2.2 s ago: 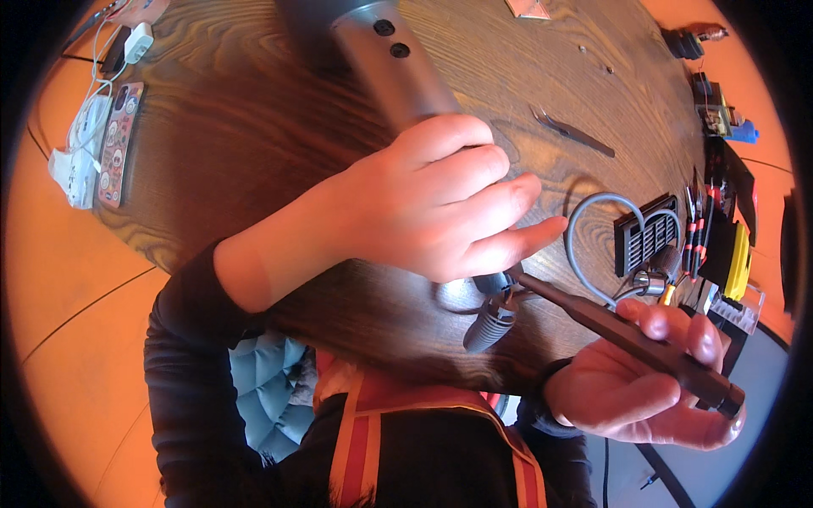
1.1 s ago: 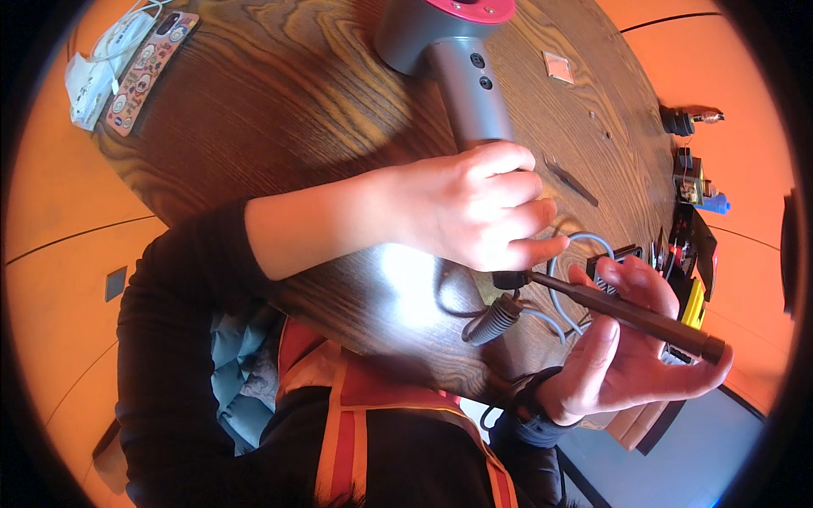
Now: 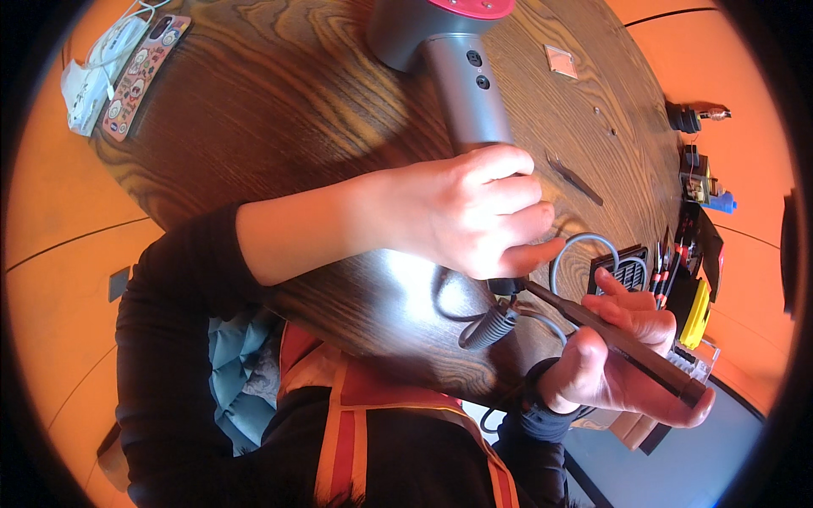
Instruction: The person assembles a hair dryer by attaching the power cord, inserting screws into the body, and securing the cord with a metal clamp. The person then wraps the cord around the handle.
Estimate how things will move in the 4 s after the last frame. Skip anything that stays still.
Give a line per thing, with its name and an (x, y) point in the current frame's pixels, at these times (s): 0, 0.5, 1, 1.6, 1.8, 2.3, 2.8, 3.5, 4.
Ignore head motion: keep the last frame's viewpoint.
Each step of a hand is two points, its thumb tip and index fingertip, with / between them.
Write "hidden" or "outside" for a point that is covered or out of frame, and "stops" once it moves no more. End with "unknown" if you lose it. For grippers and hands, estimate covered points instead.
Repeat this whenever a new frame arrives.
grey and pink hair dryer with cord: (470, 97) (471, 94) (484, 105) (467, 116) (467, 108) (449, 119) (450, 116) (443, 100) (432, 94)
dark grey precision screwdriver: (616, 339) (627, 321) (611, 293) (561, 277) (562, 282) (553, 289) (551, 290) (572, 211) (637, 277)
left hand: (504, 240)/(551, 239) (509, 239)/(551, 239) (492, 235)/(490, 231) (468, 228)/(469, 223) (469, 229)/(469, 221) (458, 245)/(457, 239) (463, 240)/(463, 233) (495, 217)/(496, 208) (510, 232)/(536, 212)
right hand: (593, 337)/(655, 278) (604, 340)/(718, 324) (626, 308)/(693, 292) (576, 295)/(588, 273) (567, 297)/(576, 274) (560, 306)/(573, 284) (568, 307)/(580, 293) (509, 269)/(551, 240) (534, 264)/(577, 278)

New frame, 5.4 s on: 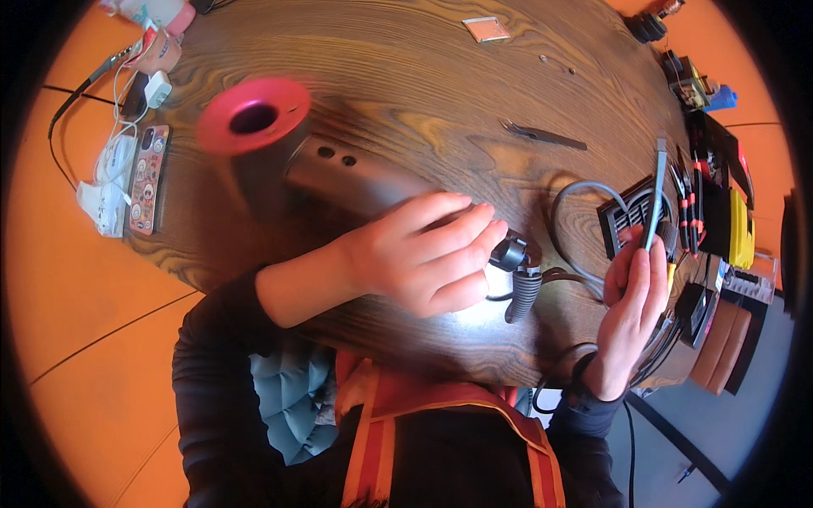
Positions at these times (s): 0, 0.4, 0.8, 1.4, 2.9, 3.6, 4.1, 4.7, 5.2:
grey and pink hair dryer with cord: (349, 175) (358, 171) (361, 171) (368, 173) (369, 173) (374, 174) (372, 170) (368, 164) (364, 162)
dark grey precision screwdriver: (657, 201) (649, 299) (660, 322) (648, 330) (609, 326) (611, 295) (613, 287) (617, 269) (618, 269)
left hand: (480, 251)/(455, 262) (472, 279)/(441, 285) (474, 277)/(440, 285) (471, 302)/(436, 296) (469, 288)/(442, 289) (473, 281)/(466, 278) (473, 283)/(469, 273) (471, 282)/(464, 274) (468, 273)/(450, 270)
right hand: (642, 250)/(631, 225) (598, 335)/(639, 261) (659, 320)/(664, 277) (659, 338)/(751, 306) (565, 314)/(712, 259) (565, 293)/(678, 242) (570, 285)/(671, 241) (564, 281)/(703, 232) (575, 282)/(730, 221)

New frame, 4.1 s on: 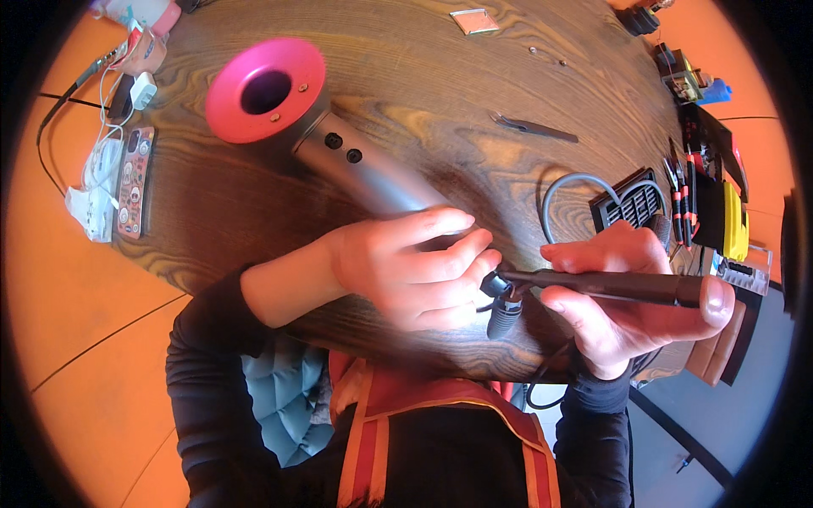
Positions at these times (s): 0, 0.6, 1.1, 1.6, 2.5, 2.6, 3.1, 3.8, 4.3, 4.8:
grey and pink hair dryer with cord: (357, 166) (353, 160) (349, 158) (356, 159) (365, 164) (369, 164) (372, 166) (378, 169) (372, 166) (365, 162)
dark grey precision screwdriver: (607, 284) (612, 266) (613, 266) (597, 273) (597, 271) (595, 284) (596, 285) (606, 272) (597, 260) (604, 257)
left hand: (463, 280)/(458, 270) (461, 279)/(453, 271) (458, 270)/(439, 267) (460, 271)/(453, 263) (470, 276)/(463, 261) (471, 277)/(466, 261) (472, 284)/(474, 260) (476, 273)/(470, 269) (472, 276)/(465, 266) (468, 274)/(461, 263)
right hand: (563, 282)/(668, 236) (556, 278)/(701, 228) (568, 280)/(729, 216) (544, 281)/(648, 226) (530, 296)/(596, 278) (534, 298)/(589, 284) (528, 291)/(550, 265) (549, 278)/(685, 252) (549, 279)/(679, 224) (551, 273)/(716, 236)

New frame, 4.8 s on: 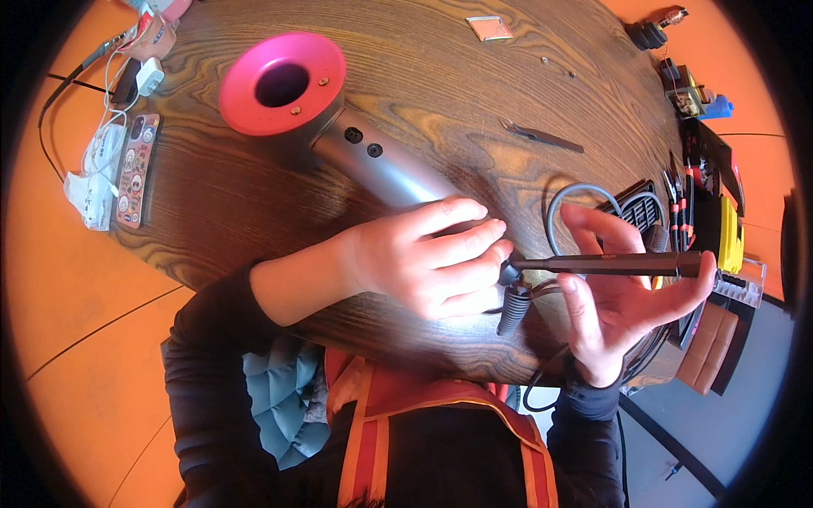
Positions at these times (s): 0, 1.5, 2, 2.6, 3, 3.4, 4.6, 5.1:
dark grey precision screwdriver: (610, 264) (607, 243) (605, 241) (601, 236) (603, 240) (593, 252) (576, 136) (595, 177)
left hand: (474, 277)/(468, 266) (478, 262)/(480, 247) (477, 258)/(472, 252) (472, 254)/(452, 254) (467, 252)/(450, 256) (464, 262)/(448, 265) (481, 267)/(507, 294) (472, 243)/(503, 257)
right hand: (559, 278)/(714, 248) (560, 258)/(685, 200) (561, 253)/(689, 209) (553, 241)/(688, 199) (557, 254)/(689, 197) (540, 253)/(687, 230) (591, 146)/(588, 132) (484, 302)/(535, 266)

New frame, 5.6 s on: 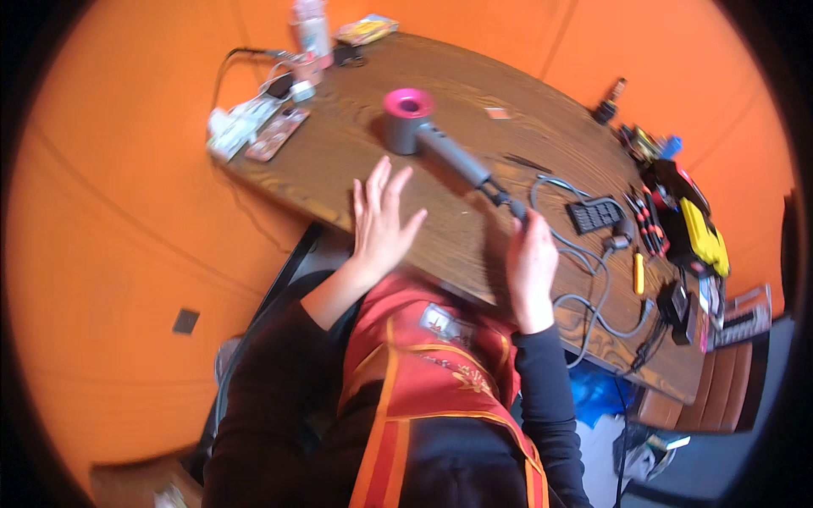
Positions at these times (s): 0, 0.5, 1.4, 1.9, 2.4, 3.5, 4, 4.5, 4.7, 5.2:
grey and pink hair dryer with cord: (440, 144) (441, 149) (443, 155) (436, 169) (464, 153) (464, 140) stops
left hand: (421, 209)/(403, 165) (373, 174)/(352, 149) (361, 184)/(353, 166) (449, 176)/(444, 170) (473, 158)/(474, 150) (475, 150)/(475, 141) stops
right hand: (515, 221)/(527, 210) (506, 222)/(520, 224) (504, 237)/(516, 237) (501, 259)/(512, 244) (541, 173)/(542, 164) (544, 140)/(540, 134) (548, 118)/(540, 109) (567, 151)/(562, 144) (562, 154)/(557, 147) (535, 146)/(534, 135)

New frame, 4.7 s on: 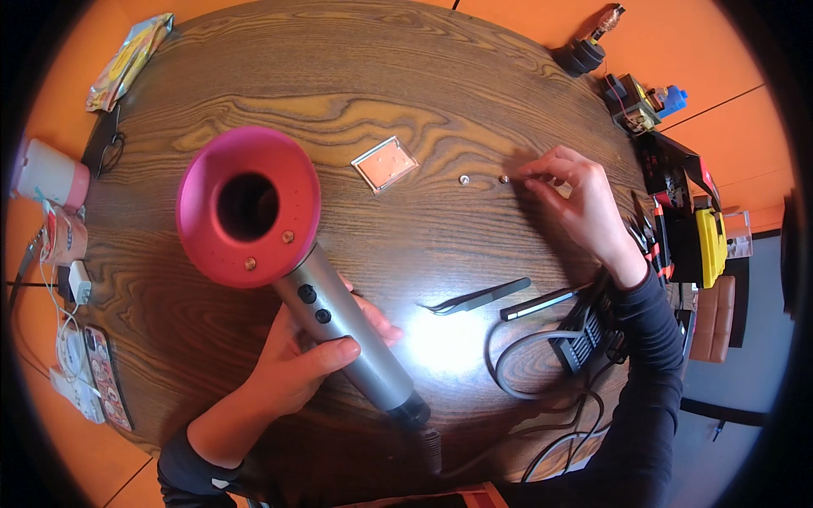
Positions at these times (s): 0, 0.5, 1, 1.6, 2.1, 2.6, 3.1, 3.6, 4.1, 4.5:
grey and pink hair dryer with cord: (318, 302) (328, 303) (349, 298) (330, 306) (330, 307) (347, 299) (359, 290) (363, 289) stops
small round metal button cap: (504, 179) (508, 180) (511, 182) (508, 180) (514, 177) (504, 193) (375, 252) (367, 265) (348, 275) (346, 279)
left hand: (357, 345)/(343, 281) (364, 347)/(353, 279) (382, 344)/(371, 281) (367, 349)/(350, 282) (365, 348)/(351, 282) (380, 345)/(367, 280) (395, 343)/(379, 259) (395, 339)/(376, 252) (400, 338)/(377, 245) (401, 339)/(376, 240)
right hand: (533, 186)/(523, 171) (482, 190)/(476, 164) (526, 191)/(515, 158) (525, 187)/(508, 167) (517, 182)/(508, 174) (512, 198)/(501, 177) (401, 260)/(384, 238) (394, 261)/(378, 250) (375, 276)/(356, 261) (401, 292)/(345, 272)

